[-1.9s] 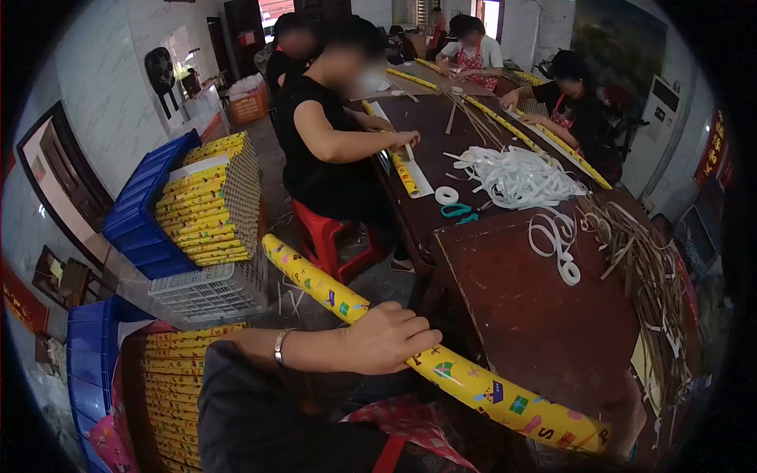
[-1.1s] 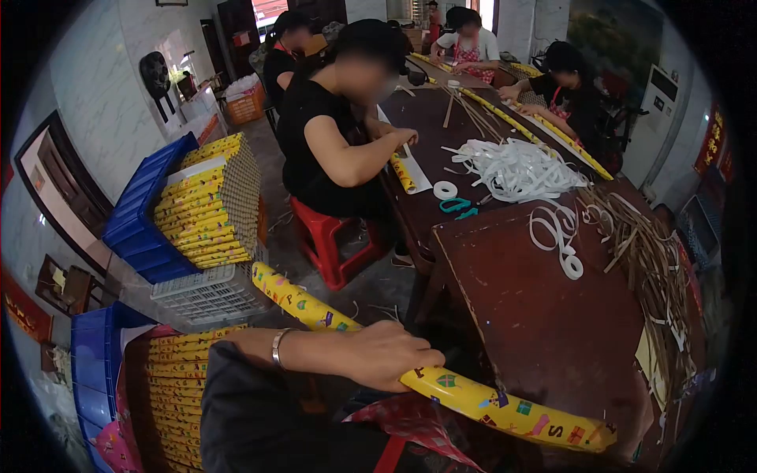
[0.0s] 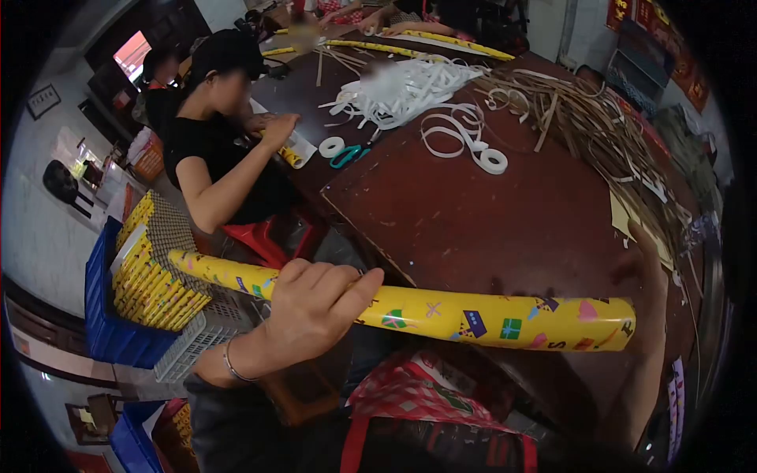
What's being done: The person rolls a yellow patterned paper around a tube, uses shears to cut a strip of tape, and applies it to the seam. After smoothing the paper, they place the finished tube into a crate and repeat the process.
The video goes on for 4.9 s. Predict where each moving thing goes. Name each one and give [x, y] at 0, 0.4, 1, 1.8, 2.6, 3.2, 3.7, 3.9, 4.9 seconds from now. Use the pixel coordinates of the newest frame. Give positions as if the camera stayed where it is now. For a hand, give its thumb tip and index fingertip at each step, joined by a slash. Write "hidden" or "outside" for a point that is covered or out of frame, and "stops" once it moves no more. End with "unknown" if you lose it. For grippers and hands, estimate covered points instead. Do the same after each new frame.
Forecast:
yellow patterned paper-wrapped tube: [361, 304] [361, 334] [390, 321] [377, 322] [375, 325] [380, 323] [378, 354] [378, 346] [371, 324]
left hand: [357, 306]/[376, 276] [351, 363]/[385, 339] [354, 340]/[384, 308] [370, 335]/[393, 305] [360, 334]/[386, 303] [365, 330]/[383, 301] [351, 379]/[374, 362] [360, 370]/[378, 347] [351, 316]/[361, 294]
right hand: [605, 285]/[628, 222] [617, 300]/[634, 262] [609, 295]/[623, 248] [600, 298]/[616, 252] [590, 305]/[608, 258] [581, 331]/[610, 266] [591, 319]/[615, 287] [596, 311]/[621, 268] [581, 359]/[589, 357]

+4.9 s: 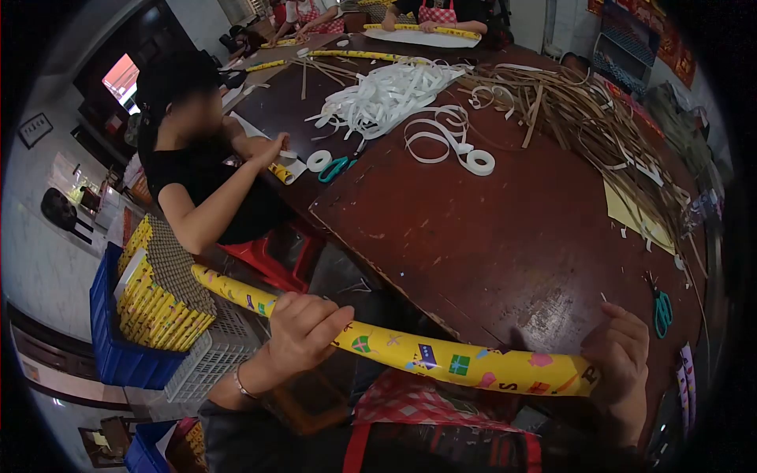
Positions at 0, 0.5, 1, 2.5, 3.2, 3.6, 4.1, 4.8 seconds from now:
yellow patterned paper-wrapped tube: [361, 339] [360, 394] [362, 373] [353, 382] [355, 376] [352, 360] [351, 351] [353, 345]
left hand: [345, 330]/[351, 310] [344, 407]/[365, 380] [347, 394]/[353, 366] [335, 392]/[346, 376] [340, 396]/[350, 383] [345, 365]/[352, 347] [347, 348]/[348, 331] [342, 338]/[347, 324]
right hand: [580, 360]/[588, 359] [574, 377]/[580, 373] [572, 365]/[580, 364] [565, 342]/[582, 310] [564, 328]/[560, 302] [552, 321]/[547, 297] [569, 305]/[567, 273] [548, 341]/[548, 291]

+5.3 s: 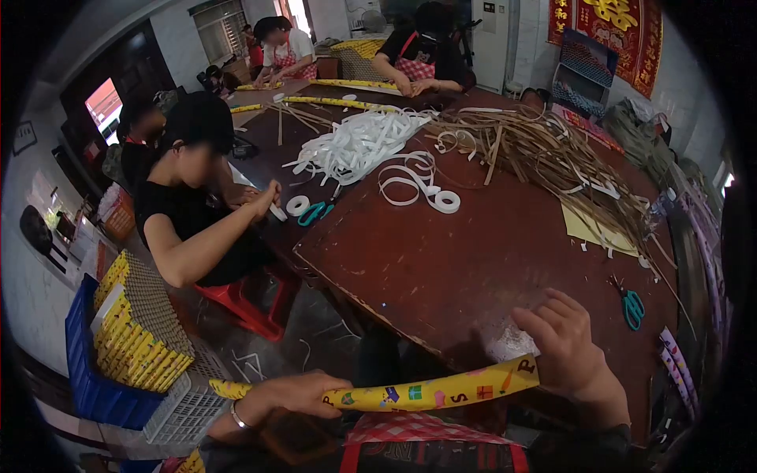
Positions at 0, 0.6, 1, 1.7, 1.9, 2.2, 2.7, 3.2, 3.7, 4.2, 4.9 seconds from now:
yellow patterned paper-wrapped tube: [352, 399] [349, 394] [336, 372] [319, 369] [321, 382] [334, 395] [338, 396] [335, 380] [336, 395] [330, 387] [334, 379]
left hand: [339, 419]/[350, 408] [342, 412]/[352, 396] [330, 376]/[335, 358] [337, 372]/[338, 357] [343, 391]/[347, 378] [347, 421]/[358, 403] [346, 412]/[353, 397] [348, 393]/[348, 378] [345, 411]/[355, 399] [346, 390]/[346, 376] [349, 389]/[349, 372]
right hand: [529, 340]/[510, 321] [523, 344]/[506, 323] [505, 355]/[507, 307] [522, 311]/[529, 292] [506, 316]/[512, 286] [514, 318]/[517, 287] [522, 317]/[525, 285] [510, 315]/[519, 280] [547, 315]/[546, 285] [519, 319]/[525, 277] [523, 316]/[525, 279]

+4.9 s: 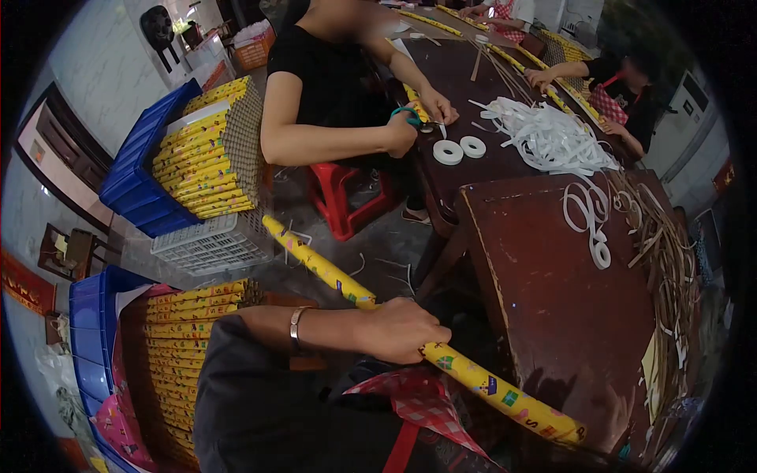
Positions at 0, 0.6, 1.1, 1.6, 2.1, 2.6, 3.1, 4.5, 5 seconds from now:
yellow patterned paper-wrapped tube: [414, 337] [415, 329] [414, 343] [404, 360] [409, 340] [418, 321] [419, 334] [420, 324] [416, 333]
left hand: [420, 356]/[434, 341] [428, 343]/[436, 332] [417, 361]/[430, 349] [392, 382]/[408, 377] [411, 360]/[422, 348] [427, 333]/[434, 322] [417, 354]/[431, 341] [428, 334]/[434, 325] [420, 349]/[428, 340]
right hand: [591, 402]/[617, 376] [592, 401]/[616, 375] [597, 403]/[619, 378] [595, 414]/[611, 393] [597, 408]/[617, 385] [586, 405]/[606, 375] [584, 406]/[613, 380] [571, 403]/[601, 381] [573, 406]/[603, 383]

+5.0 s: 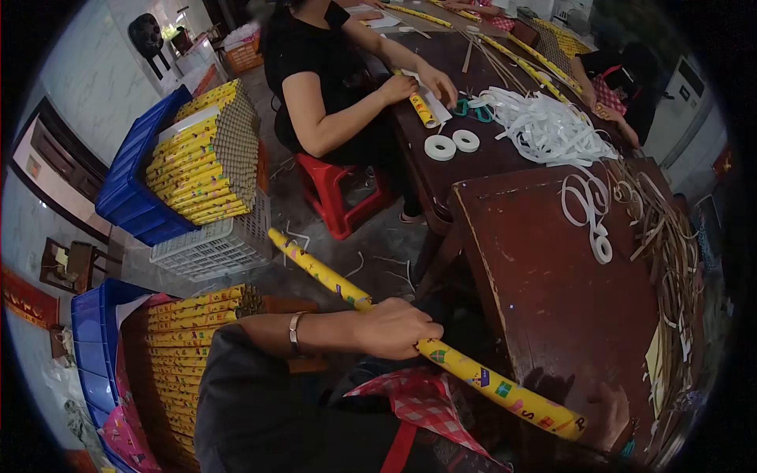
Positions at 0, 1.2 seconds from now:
yellow patterned paper-wrapped tube: [412, 337] [195, 135]
left hand: [416, 353]/[424, 343] [79, 115]/[80, 126]
right hand: [574, 407]/[605, 383] [590, 381]/[610, 367]

